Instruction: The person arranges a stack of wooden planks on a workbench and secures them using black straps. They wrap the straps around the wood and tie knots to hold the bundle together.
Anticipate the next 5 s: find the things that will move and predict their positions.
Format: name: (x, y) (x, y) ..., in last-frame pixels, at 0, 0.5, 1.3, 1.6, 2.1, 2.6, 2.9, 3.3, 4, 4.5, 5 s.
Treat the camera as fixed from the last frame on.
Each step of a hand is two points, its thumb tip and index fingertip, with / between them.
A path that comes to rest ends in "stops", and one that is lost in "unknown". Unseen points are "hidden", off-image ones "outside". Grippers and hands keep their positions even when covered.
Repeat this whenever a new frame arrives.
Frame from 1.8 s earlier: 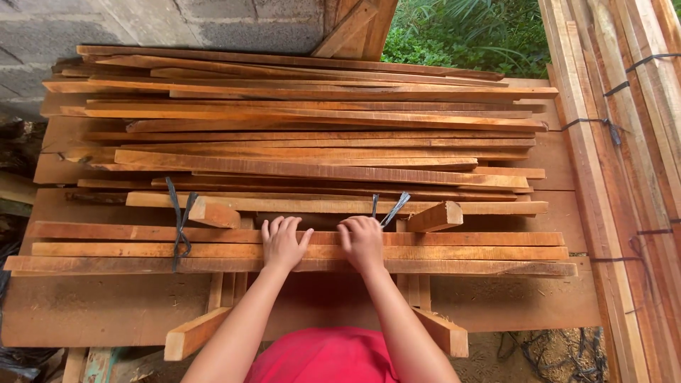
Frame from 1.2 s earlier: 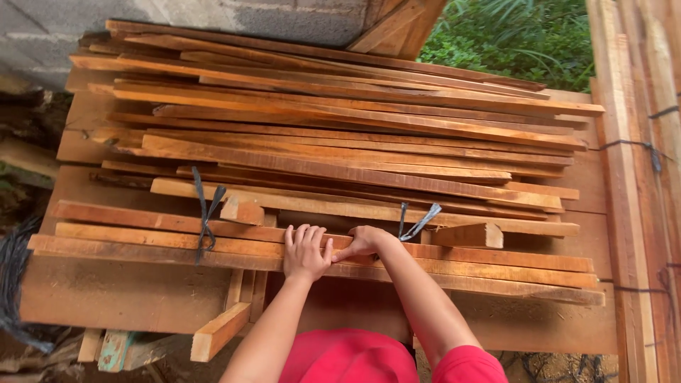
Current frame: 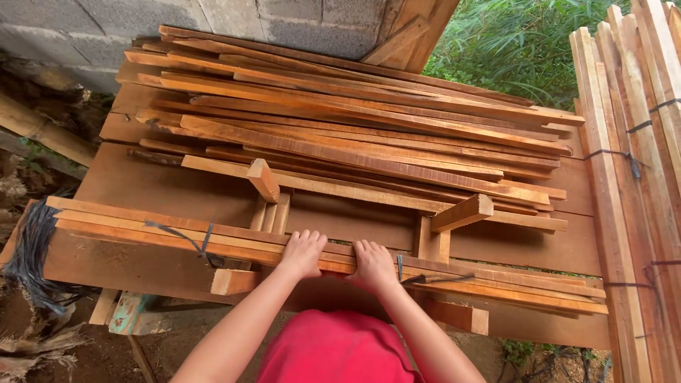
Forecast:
bundle of wooden planks tied with black straps: (317, 259) (322, 260) (312, 258) (315, 259) (315, 260) (315, 262) (318, 261) (316, 260) (297, 253) (296, 260) (310, 259)
left hand: (313, 270)/(320, 241) (317, 275)/(319, 250) (310, 275)/(324, 237) (316, 276)/(320, 245) (304, 267)/(322, 245) (305, 271)/(323, 246) (324, 279)/(323, 257) (281, 239)/(308, 248) (268, 243)/(269, 254) (242, 247)/(250, 257) (337, 256)/(340, 274)
right hand: (344, 281)/(356, 247) (348, 283)/(355, 250) (342, 283)/(351, 248) (343, 281)/(353, 249) (350, 286)/(359, 255) (351, 286)/(357, 255) (332, 269)/(352, 261) (305, 239)/(312, 256) (255, 233)/(267, 231) (250, 235)/(260, 244) (344, 229)/(360, 246)

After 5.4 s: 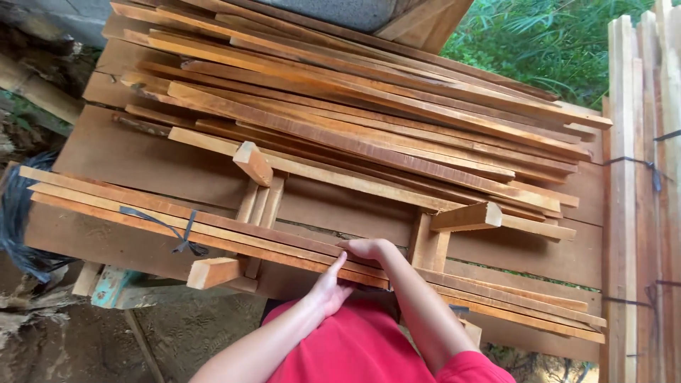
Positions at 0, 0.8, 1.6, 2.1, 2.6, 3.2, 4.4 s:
bundle of wooden planks tied with black straps: (303, 255) (310, 259) (312, 230) (313, 216) (316, 216) (315, 217) (325, 226)
left hand: (345, 251)/(358, 259) (289, 255)/(289, 257) (288, 207)/(290, 231) (289, 205)/(297, 222) (272, 189)/(279, 214) (270, 189)/(279, 215) (238, 231)/(265, 222)
right hand: (343, 241)/(347, 250) (347, 289)/(358, 250) (352, 245)/(361, 222) (346, 216)/(364, 216) (326, 207)/(339, 207) (387, 232)/(400, 221) (397, 242)/(405, 232)

